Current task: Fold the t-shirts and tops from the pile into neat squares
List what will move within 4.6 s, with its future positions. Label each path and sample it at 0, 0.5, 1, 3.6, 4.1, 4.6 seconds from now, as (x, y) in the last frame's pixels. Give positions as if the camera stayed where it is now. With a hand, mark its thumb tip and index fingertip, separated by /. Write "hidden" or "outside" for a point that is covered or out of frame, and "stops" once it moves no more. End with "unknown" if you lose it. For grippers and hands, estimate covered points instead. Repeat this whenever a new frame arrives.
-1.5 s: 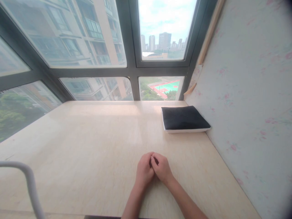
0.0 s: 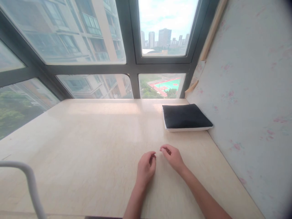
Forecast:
black t-shirt: (185, 116) (185, 116) (182, 117) (120, 145) (97, 142) (76, 144)
left hand: (153, 158)/(156, 154) (152, 158)/(155, 155) (152, 158)/(155, 155) (94, 113)/(99, 118) (49, 106)/(52, 108) (51, 128)/(55, 129)
right hand: (164, 148)/(162, 150) (186, 116)/(187, 111) (187, 114)/(187, 116) (178, 140)/(176, 141) stops

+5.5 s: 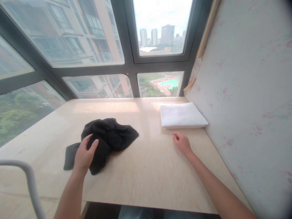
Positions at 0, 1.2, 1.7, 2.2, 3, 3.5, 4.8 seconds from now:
bluish-white t-shirt: (182, 116) (182, 116) (181, 116) (179, 116) (179, 116) (180, 116) (149, 160)
right hand: (174, 136)/(172, 137) (185, 116)/(183, 116) (183, 114)/(183, 115) (182, 115)/(183, 114) (180, 115)/(182, 114) (184, 114)/(184, 114) (157, 131)/(155, 130)

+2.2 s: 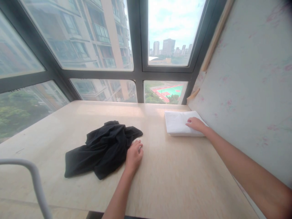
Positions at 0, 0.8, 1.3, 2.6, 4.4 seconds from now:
bluish-white t-shirt: (184, 123) (184, 123) (186, 123) (161, 166) hidden
right hand: (187, 123)/(188, 122) (185, 123)/(187, 121) (189, 121)/(188, 122) (168, 136)/(165, 135) (195, 149)/(192, 148)

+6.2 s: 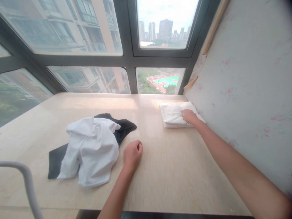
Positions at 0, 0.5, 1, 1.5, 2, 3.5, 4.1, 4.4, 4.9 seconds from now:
cream t-shirt: (180, 115) (180, 115) (178, 116) (170, 148) (170, 147) hidden (84, 157) stops
left hand: (139, 146)/(141, 148) (140, 145)/(141, 148) (140, 145)/(141, 147) (139, 145)/(141, 146) (158, 158)/(154, 162) unknown
right hand: (183, 116)/(181, 113) (187, 111)/(185, 111) (184, 122)/(183, 124) (169, 153)/(169, 155) (199, 138)/(198, 139) (196, 139)/(195, 141) (195, 139)/(194, 139) (196, 139)/(194, 137) (181, 117)/(181, 112)

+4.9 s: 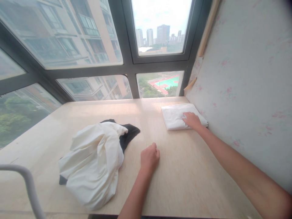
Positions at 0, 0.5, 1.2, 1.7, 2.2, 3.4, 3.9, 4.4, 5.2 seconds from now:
white top with black label: (182, 117) (183, 117) (182, 119) (182, 117) (160, 172) (177, 164) (139, 129) (117, 145) (92, 163)
left hand: (156, 149)/(155, 151) (155, 150)/(156, 151) (156, 150)/(156, 151) (156, 150)/(156, 151) (155, 147)/(153, 146) (174, 147)/(176, 148) (99, 94)/(103, 93) unknown
right hand: (184, 118)/(183, 113) (186, 115)/(184, 116) (187, 125)/(187, 123) (197, 106)/(196, 107) (170, 122)/(171, 124) (205, 145)/(202, 146) (206, 145)/(203, 147) (206, 145)/(203, 149) (191, 137)/(189, 132)

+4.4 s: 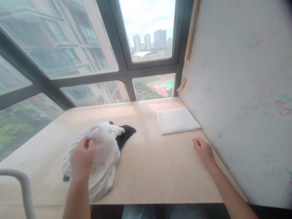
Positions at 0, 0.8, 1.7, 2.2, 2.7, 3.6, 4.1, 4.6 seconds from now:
white top with black label: (109, 139) (90, 157) stops
plain white top: (177, 120) (177, 120) (175, 118) (168, 113) (156, 147) (159, 155) (142, 146) (118, 152)
right hand: (195, 140)/(193, 144) (182, 133)/(181, 129) (176, 118)/(175, 119) (175, 103)/(174, 103) (165, 103)/(165, 106) (181, 134)/(179, 134) stops

